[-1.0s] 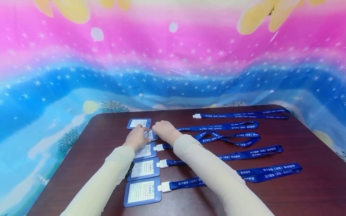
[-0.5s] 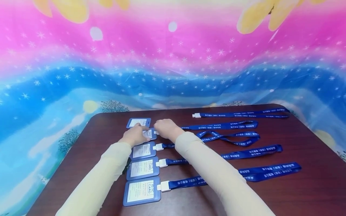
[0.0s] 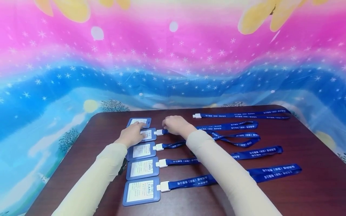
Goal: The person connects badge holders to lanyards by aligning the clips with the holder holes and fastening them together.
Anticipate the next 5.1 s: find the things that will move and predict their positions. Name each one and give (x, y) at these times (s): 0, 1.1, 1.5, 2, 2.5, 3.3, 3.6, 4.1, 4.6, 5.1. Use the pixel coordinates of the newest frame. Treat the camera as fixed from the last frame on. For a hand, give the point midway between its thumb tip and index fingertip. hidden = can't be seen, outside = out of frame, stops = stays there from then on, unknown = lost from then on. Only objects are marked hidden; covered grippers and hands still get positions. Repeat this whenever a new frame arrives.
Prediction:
blue badge holder: (139, 122) (139, 122) (139, 122) (140, 123) (141, 123) (152, 123) (155, 123) stops
blue lanyard with white clip: (242, 115) (243, 115) (243, 115) (243, 117) (243, 116) (243, 116) (243, 117) (240, 117) (229, 118) (216, 119)
left hand: (147, 130) (144, 130) (142, 128) (141, 121) (143, 121) (155, 121) (159, 122) stops
right hand: (165, 128) (197, 115) (200, 119) (200, 119) (200, 119) (200, 119) (200, 119) (197, 120) (186, 121) (172, 122)

